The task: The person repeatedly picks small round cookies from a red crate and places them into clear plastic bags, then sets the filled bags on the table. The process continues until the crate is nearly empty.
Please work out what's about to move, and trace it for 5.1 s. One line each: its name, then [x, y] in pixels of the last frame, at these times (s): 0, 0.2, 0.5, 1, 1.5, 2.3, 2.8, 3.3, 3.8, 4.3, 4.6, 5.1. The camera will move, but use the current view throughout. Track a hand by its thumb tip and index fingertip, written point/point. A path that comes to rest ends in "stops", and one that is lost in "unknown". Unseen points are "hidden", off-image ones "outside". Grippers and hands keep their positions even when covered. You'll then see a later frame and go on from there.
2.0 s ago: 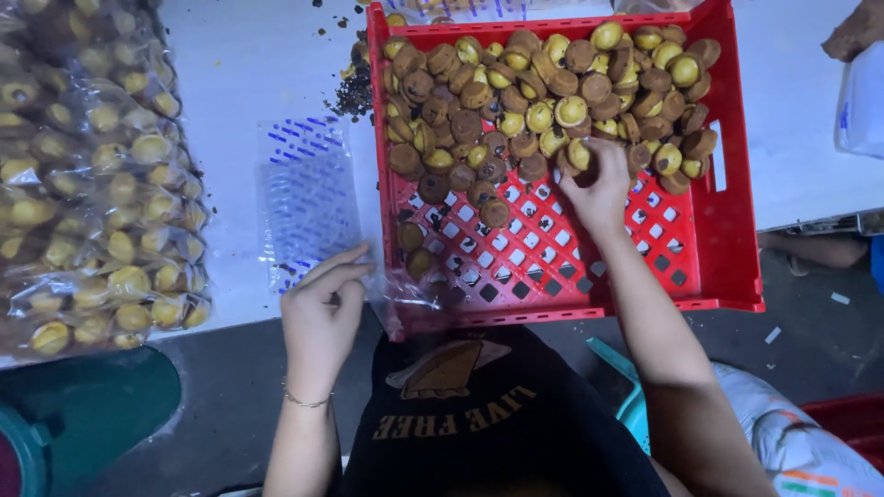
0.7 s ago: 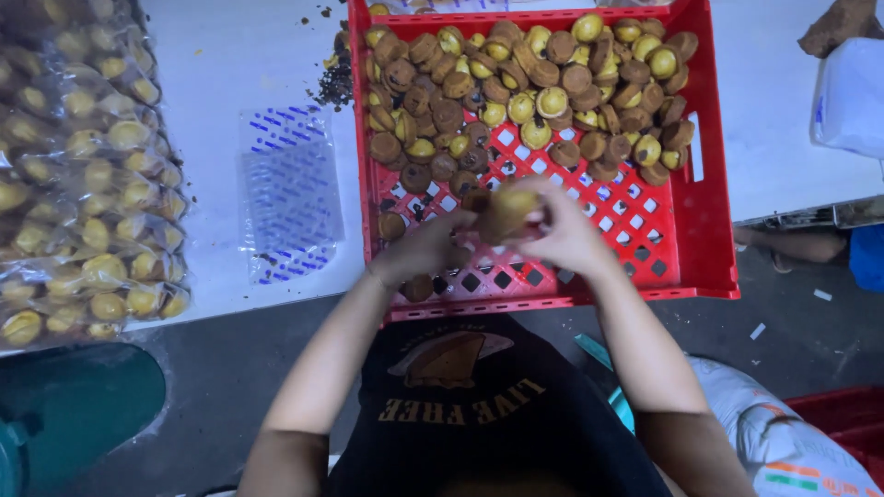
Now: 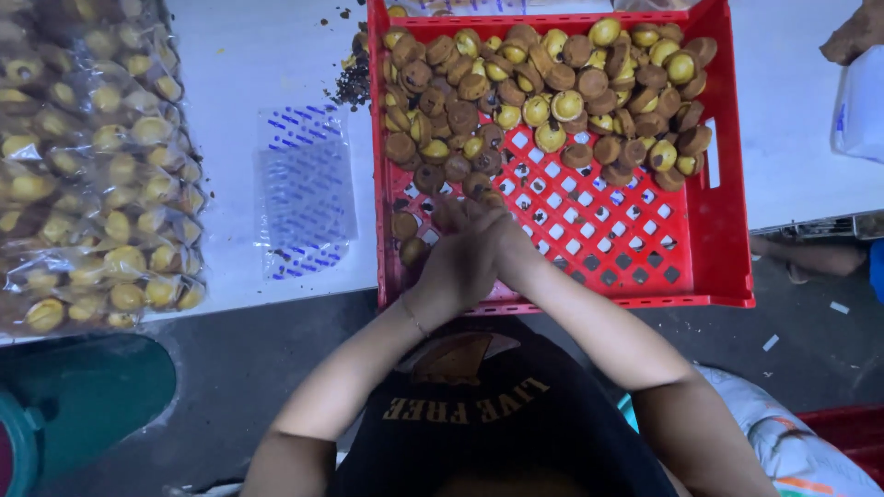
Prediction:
clear plastic bag: [470, 242] [479, 263] [486, 249] [509, 236] [504, 229] [368, 229] outside hidden hidden hidden hidden hidden
clear plastic bag: hidden hidden hidden hidden hidden hidden hidden hidden [295, 219] [410, 269] [423, 284] [431, 293]
handful of small round cookies: [497, 234] [491, 239] [481, 246] [502, 238] [496, 231] [360, 228] outside hidden hidden hidden hidden hidden
handful of small round cookies: hidden hidden hidden hidden hidden hidden hidden hidden hidden hidden [546, 147] [567, 113]
left hand: [489, 264]/[501, 227] [476, 261]/[493, 207] [487, 267]/[501, 214] [490, 254]/[512, 210] [481, 249]/[512, 197] [363, 239]/[380, 201] [67, 6]/[59, 2] [280, 228]/[300, 220] [303, 223]/[303, 216] [370, 252]/[385, 243] [382, 275]/[406, 264] [384, 280]/[408, 272]
right hand: [474, 245]/[470, 232] [475, 258]/[474, 253] [577, 164]/[584, 145] [621, 163]/[610, 159] [669, 152]/[690, 138] [384, 225]/[385, 219] [433, 245]/[433, 232] [345, 234]/[339, 222] [308, 214]/[306, 207] [498, 197]/[503, 194] [538, 169]/[558, 147] [563, 127]/[572, 99]

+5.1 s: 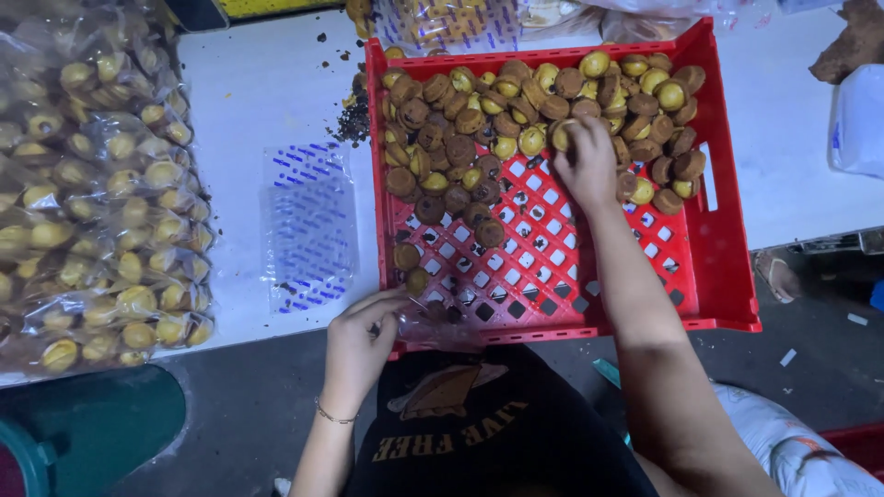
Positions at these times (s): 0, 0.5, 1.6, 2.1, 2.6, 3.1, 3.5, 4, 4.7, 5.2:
clear plastic bag: [437, 324] [437, 325] [484, 296] [482, 300] [499, 298] [488, 284] [471, 269] [477, 262] [471, 258] [381, 247]
handful of small round cookies: [565, 138] [605, 138] [636, 186] [677, 183] [637, 176] [498, 268] [487, 266] [473, 263] [468, 259] [373, 248]
left hand: [389, 313]/[413, 304] [386, 308]/[412, 301] [439, 290]/[470, 283] [436, 297]/[469, 289] [459, 287]/[487, 277] [491, 278]/[505, 236] [491, 292]/[493, 256] [460, 298]/[479, 247] [453, 278]/[478, 219] [362, 234]/[379, 222]
right hand: [562, 152]/[569, 125] [585, 144]/[613, 121] [614, 203]/[661, 171] [652, 192]/[710, 168] [612, 190]/[645, 155] [491, 286]/[482, 250] [455, 284]/[444, 268] [507, 192]/[505, 178] [561, 194]/[569, 173] [409, 246]/[432, 239]

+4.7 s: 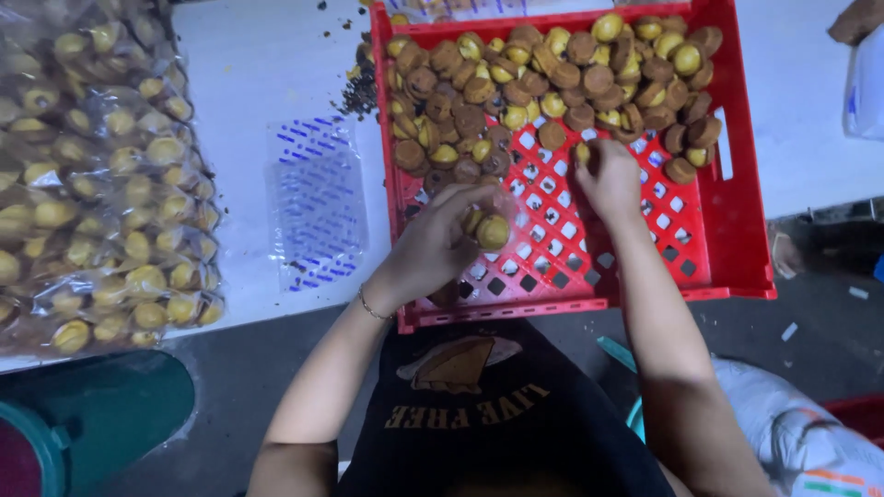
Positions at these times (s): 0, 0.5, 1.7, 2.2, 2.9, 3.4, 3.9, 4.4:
clear plastic bag: [489, 226] [397, 217] hidden hidden hidden hidden hidden hidden
clear plastic bag: hidden hidden [312, 193] [342, 234] [467, 262] [502, 273] [508, 257] [503, 242]
handful of small round cookies: [486, 228] [389, 218] hidden hidden hidden hidden hidden hidden
handful of small round cookies: hidden hidden hidden hidden [698, 114] [557, 124] [559, 50] [532, 174]
left hand: [471, 247]/[495, 186] [378, 203]/[396, 190] [328, 248]/[343, 241] [335, 259]/[349, 257] [420, 257]/[444, 246] [448, 271]/[480, 259] [461, 262]/[490, 239] [485, 234]/[501, 220]
right hand: [573, 164]/[582, 142] [426, 215]/[449, 208] [342, 237]/[325, 199] [347, 198]/[345, 194] [687, 142]/[695, 112] [541, 140]/[569, 100] [537, 57]/[583, 16] [533, 195]/[530, 150]

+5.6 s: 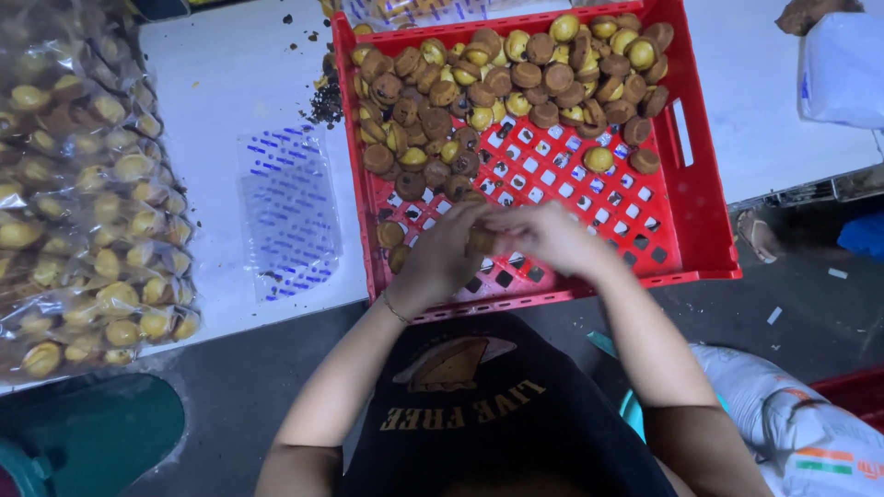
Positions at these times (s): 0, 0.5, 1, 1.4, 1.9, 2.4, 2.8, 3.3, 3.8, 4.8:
clear plastic bag: [486, 242] [498, 242] [480, 232] [402, 223] [218, 180] hidden hidden hidden hidden hidden
clear plastic bag: hidden hidden hidden hidden hidden [213, 223] [273, 220] [319, 261] [339, 262] [419, 258]
handful of small round cookies: [481, 240] [477, 237] [471, 233] [381, 220] [195, 184] hidden hidden hidden hidden hidden
handful of small round cookies: hidden hidden hidden hidden hidden hidden hidden hidden [450, 156] [477, 87]
small round yellow cookie: [598, 160] [588, 165] [579, 170] hidden hidden hidden hidden hidden hidden hidden
left hand: [491, 256]/[497, 208] [505, 264]/[525, 210] [453, 259]/[484, 195] [365, 237]/[394, 201] [161, 187]/[170, 172] [85, 154]/[74, 117] [288, 237]/[292, 235] [286, 267]/[299, 270] [269, 288]/[295, 269] [352, 299]/[387, 281]
right hand: [502, 242]/[497, 222] [504, 255]/[507, 240] [599, 178]/[598, 163] [423, 227]/[432, 215] [352, 246]/[352, 230] [352, 265]/[354, 253] [283, 252]/[277, 228] [333, 222]/[335, 222] [458, 166]/[450, 139] [466, 96]/[489, 72]

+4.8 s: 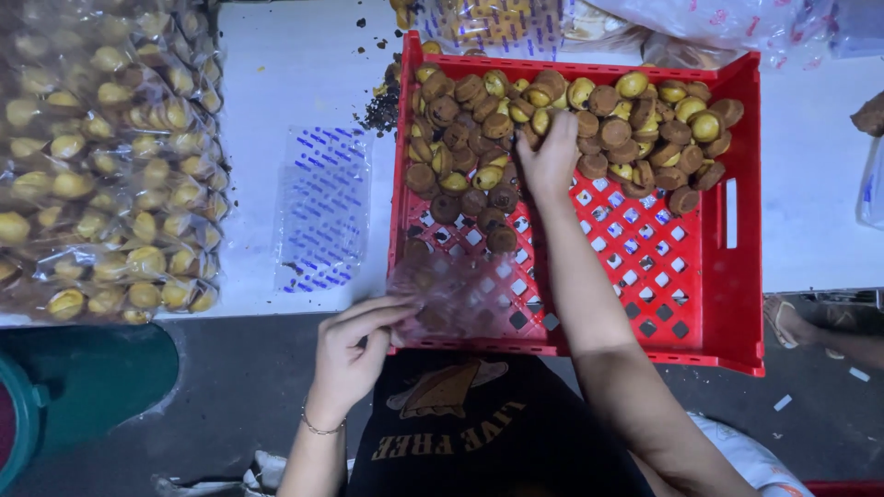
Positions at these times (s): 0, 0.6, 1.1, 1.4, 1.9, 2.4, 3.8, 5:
clear plastic bag: [449, 294] [457, 281] [458, 284] [452, 288] [499, 304] [492, 269] [496, 261] [496, 258]
handful of small round cookies: [536, 127] [591, 115] [504, 113] [536, 100] [621, 82] hidden [488, 261] [491, 259]
left hand: [377, 323]/[414, 313] [384, 316]/[425, 305] [389, 319]/[429, 310] [388, 320]/[425, 308] [451, 295]/[468, 292] [507, 269]/[511, 248] [478, 284]/[512, 232] [462, 278]/[502, 228]
right hand: [523, 133]/[551, 115] [560, 132]/[600, 104] [486, 127]/[509, 88] [523, 116]/[550, 81] [599, 105]/[632, 57] [482, 281]/[478, 252] [561, 224]/[559, 216] [520, 273]/[525, 232]

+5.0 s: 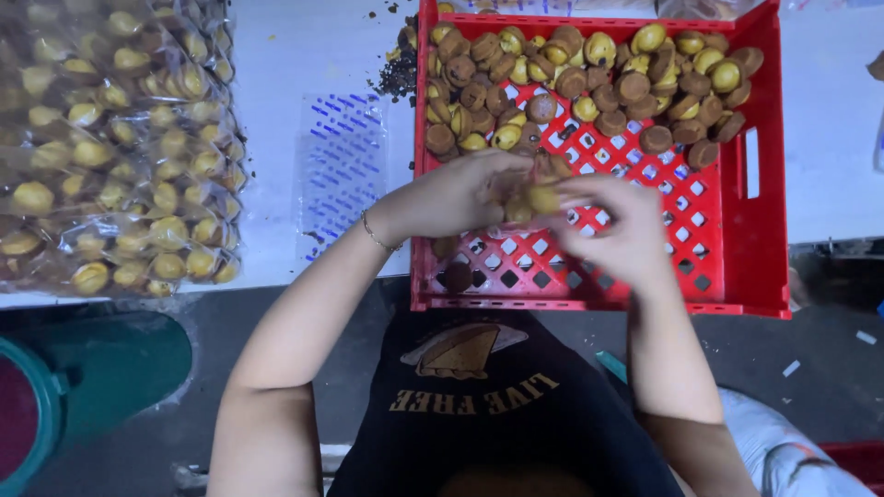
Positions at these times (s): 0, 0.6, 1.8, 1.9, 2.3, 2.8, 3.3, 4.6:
clear plastic bag: [532, 203] [405, 214] hidden hidden hidden hidden hidden hidden
clear plastic bag: hidden hidden [326, 180] [327, 188] [409, 239] [456, 253] [493, 254] [537, 247]
handful of small round cookies: [526, 203] [398, 214] hidden hidden hidden hidden hidden hidden
handful of small round cookies: hidden hidden hidden hidden hidden [619, 175] [693, 115] [586, 170]
left hand: [502, 220]/[539, 168] [403, 216]/[406, 197] [336, 199]/[342, 192] [331, 205]/[327, 190] [380, 224]/[391, 223] [407, 252]/[431, 242] [436, 257]/[461, 243] [511, 249]/[529, 222]
right hand: [553, 219]/[559, 177] [418, 202]/[419, 198] [349, 203]/[338, 176] [343, 201]/[338, 191] [463, 229]/[453, 230] [608, 190]/[611, 169] [693, 116]/[705, 102] [566, 197]/[588, 147]

